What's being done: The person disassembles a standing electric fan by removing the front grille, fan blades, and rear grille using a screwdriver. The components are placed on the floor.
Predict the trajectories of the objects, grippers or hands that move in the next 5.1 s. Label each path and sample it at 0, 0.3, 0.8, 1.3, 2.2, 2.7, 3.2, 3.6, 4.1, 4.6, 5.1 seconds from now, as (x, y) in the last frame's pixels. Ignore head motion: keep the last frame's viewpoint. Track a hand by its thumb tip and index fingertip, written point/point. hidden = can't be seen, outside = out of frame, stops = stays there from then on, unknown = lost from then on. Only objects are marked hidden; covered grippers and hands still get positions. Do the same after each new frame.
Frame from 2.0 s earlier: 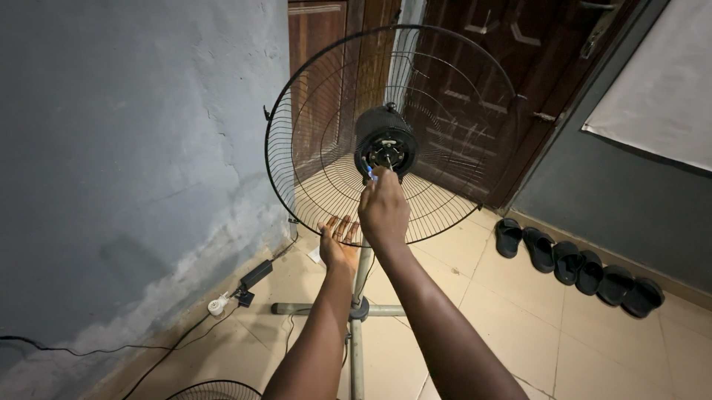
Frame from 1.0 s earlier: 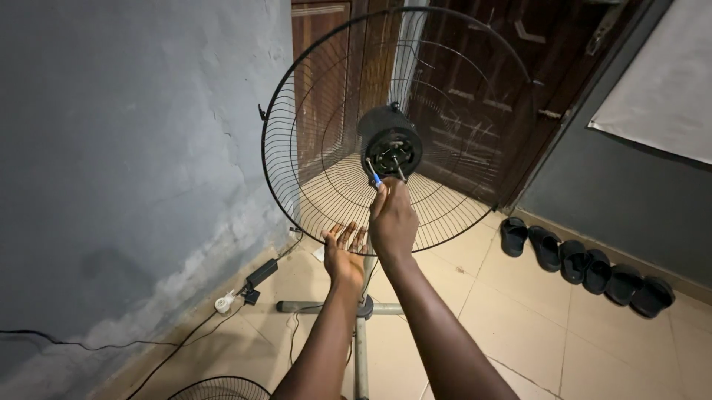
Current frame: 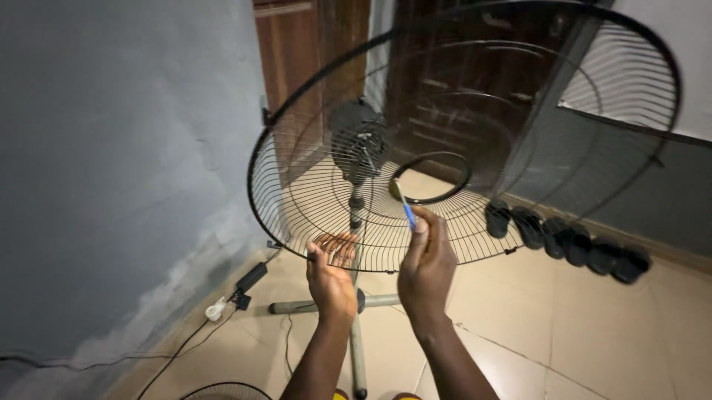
black wire rear fan grille with open center ring: (445, 156) (513, 183) (525, 237) (502, 249) (430, 278) (387, 287) (446, 278) (434, 282) (438, 279) (432, 284) (413, 274)
small blue screwdriver: (409, 214) (473, 230) (482, 260) (488, 281) (550, 391) outside outside outside outside outside (488, 365)
left hand: (309, 244)/(325, 235) (356, 250)/(360, 239) (401, 266)/(408, 269) (396, 265)/(397, 262) (344, 296)/(347, 305) (316, 315)/(319, 320) (376, 287)/(376, 293) (376, 289)/(375, 295) (371, 288)/(371, 299) (365, 294)/(366, 301) (353, 292)/(354, 299)
right hand: (423, 220)/(414, 210) (484, 241)/(479, 216) (505, 243)/(497, 242) (488, 252)/(480, 248) (532, 348)/(511, 346) outside outside outside outside outside (500, 346)/(496, 340)

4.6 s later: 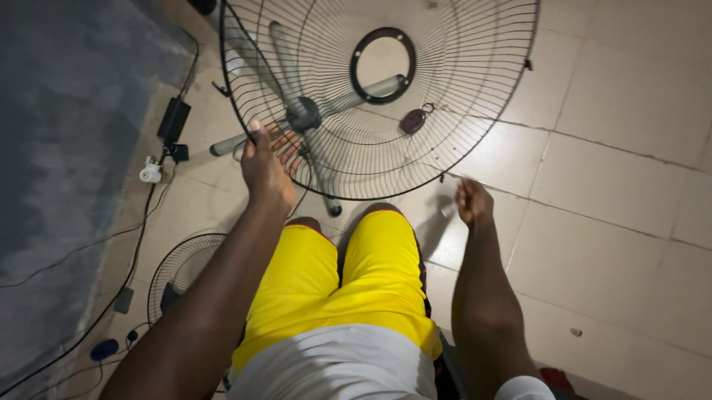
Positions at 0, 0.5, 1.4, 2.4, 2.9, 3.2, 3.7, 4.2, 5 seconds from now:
black wire rear fan grille with open center ring: (379, 69) (346, 56) (325, 61) (361, 86) (358, 71) (388, 92) (402, 214) hidden hidden
small blue screwdriver: (454, 207) (474, 165) (465, 137) (459, 188) (487, 145) (414, 168) (464, 347) hidden hidden
left hand: (254, 123)/(274, 125) (235, 123)/(254, 126) (225, 127)/(245, 133) (260, 138)/(275, 145) (251, 144)/(269, 144) (253, 162)/(281, 161) (169, 288)/(242, 265) unknown
right hand: (467, 188)/(464, 186) (497, 137)/(493, 128) (499, 92)/(496, 83) (468, 161)/(463, 158) (507, 98)/(506, 95) (413, 116)/(405, 96) (452, 304)/(436, 230) unknown

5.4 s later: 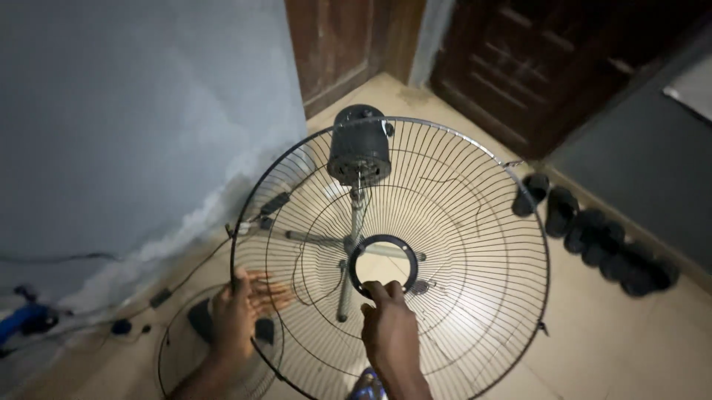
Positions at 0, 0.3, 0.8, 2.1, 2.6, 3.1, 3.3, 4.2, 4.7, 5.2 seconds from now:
black wire rear fan grille with open center ring: (387, 263) (345, 232) (244, 205) (72, 318) outside (108, 253) (161, 267) (226, 303) (202, 364) outside
left hand: (242, 269)/(269, 276) (203, 250)/(236, 258) (119, 223)/(164, 239) outside/(48, 196) unknown
right hand: (370, 305)/(367, 285) (333, 277)/(334, 258) (269, 263)/(276, 238) unknown

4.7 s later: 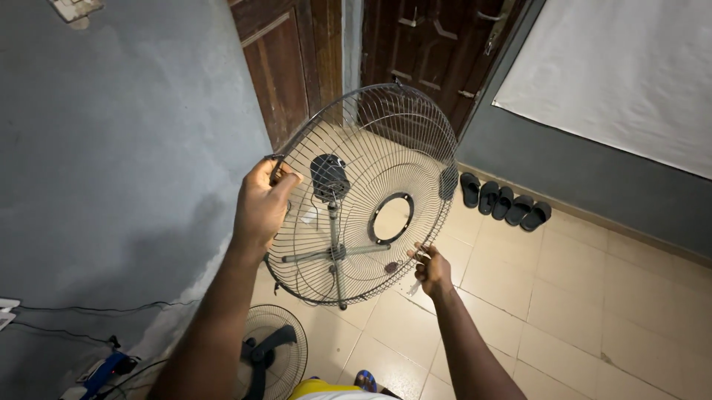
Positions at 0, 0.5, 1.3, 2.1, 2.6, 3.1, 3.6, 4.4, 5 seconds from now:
black wire rear fan grille with open center ring: (369, 202) (400, 228) (359, 210) (406, 232) (463, 289) (466, 326) (457, 322) stops
small blue screwdriver: (418, 280) (457, 271) (443, 274) (454, 339) (438, 364) (431, 367) (424, 369) (386, 323) (337, 263)
left hand: (298, 177)/(293, 177) (372, 242)/(367, 239) (262, 210)/(220, 190) (334, 221)/(337, 226) (416, 280)/(409, 283) (391, 335)/(388, 342) (384, 337)/(382, 345) (352, 302)/(354, 308) (326, 265)/(325, 264)
right hand: (432, 248)/(417, 245) (470, 217)/(452, 223) (455, 245)/(446, 221) (452, 304)/(444, 306) (449, 351)/(447, 350) (443, 361)/(444, 361) (437, 361)/(434, 361) (356, 311)/(353, 310) (346, 246)/(336, 242)

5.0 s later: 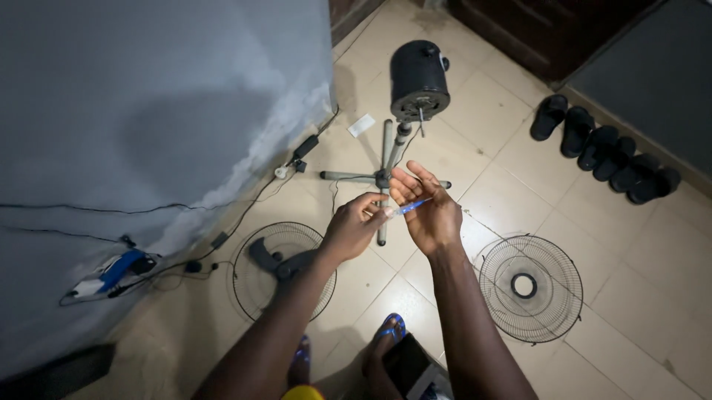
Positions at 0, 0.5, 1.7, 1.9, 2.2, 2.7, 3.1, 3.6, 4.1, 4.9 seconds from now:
small blue screwdriver: (408, 208) (307, 201) (299, 217) (292, 217) (268, 233) (272, 342) outside hidden hidden outside
black wire front fan grille with solid hub: (284, 273) (284, 273) (294, 272) (310, 256) (332, 247) (372, 293) (411, 288) (474, 275) (584, 276) (589, 264)
dark three-blade fan propeller: (281, 272) (281, 272) (289, 257) (308, 239) (324, 227) (373, 267) (412, 261) (423, 234) hidden (659, 191)
left hand: (388, 211)/(385, 205) (290, 204)/(297, 210) (295, 225)/(303, 228) (285, 225)/(294, 234) (285, 242)/(272, 254) outside/(236, 320) outside unknown
right hand: (432, 180)/(412, 167) (353, 228)/(337, 228) (347, 283)/(341, 279) (371, 283)/(363, 276) (420, 319)/(404, 307) outside outside outside outside outside

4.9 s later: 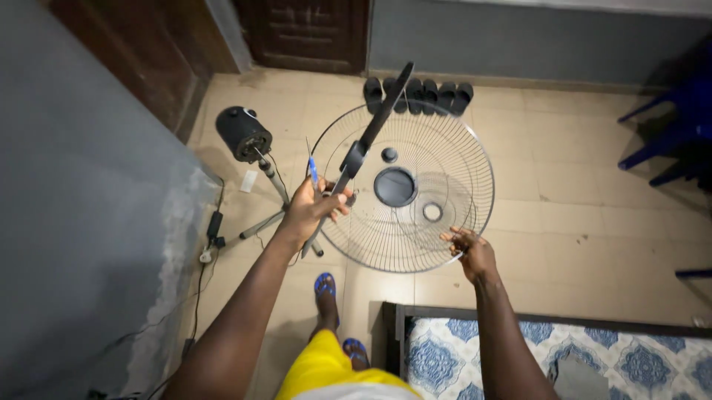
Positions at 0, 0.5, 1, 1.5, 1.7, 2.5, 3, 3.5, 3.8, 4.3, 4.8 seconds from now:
small blue screwdriver: (314, 172) (367, 141) (437, 110) (496, 118) (506, 131) (520, 167) (507, 169) (522, 148) (510, 140) (478, 176) (475, 195)
black wire front fan grille with solid hub: (398, 187) (419, 180) (450, 160) (514, 180) (523, 200) (527, 216) stops
dark three-blade fan propeller: (354, 159) (395, 133) (455, 109) (512, 121) (522, 135) (531, 169) (516, 171) (531, 145) (516, 145) (485, 163) (477, 167)
left hand: (342, 199)/(336, 192) (390, 159)/(377, 155) (452, 125)/(444, 123) (504, 132)/(496, 128) (515, 144)/(509, 141) (528, 178)/(522, 174) (515, 181)/(508, 174) (526, 159)/(521, 148) (513, 151)/(509, 138) (485, 181)/(478, 175) (481, 197)/(475, 193)
right hand: (462, 239)/(452, 233) (458, 226)/(454, 220) (491, 193)/(486, 190) (528, 215)/(525, 214) (531, 231)/(529, 230) (528, 242)/(528, 243) (539, 244)/(534, 245) (575, 179)/(564, 178) (551, 176)/(545, 179) (491, 185)/(490, 186) (484, 193)/(482, 195)

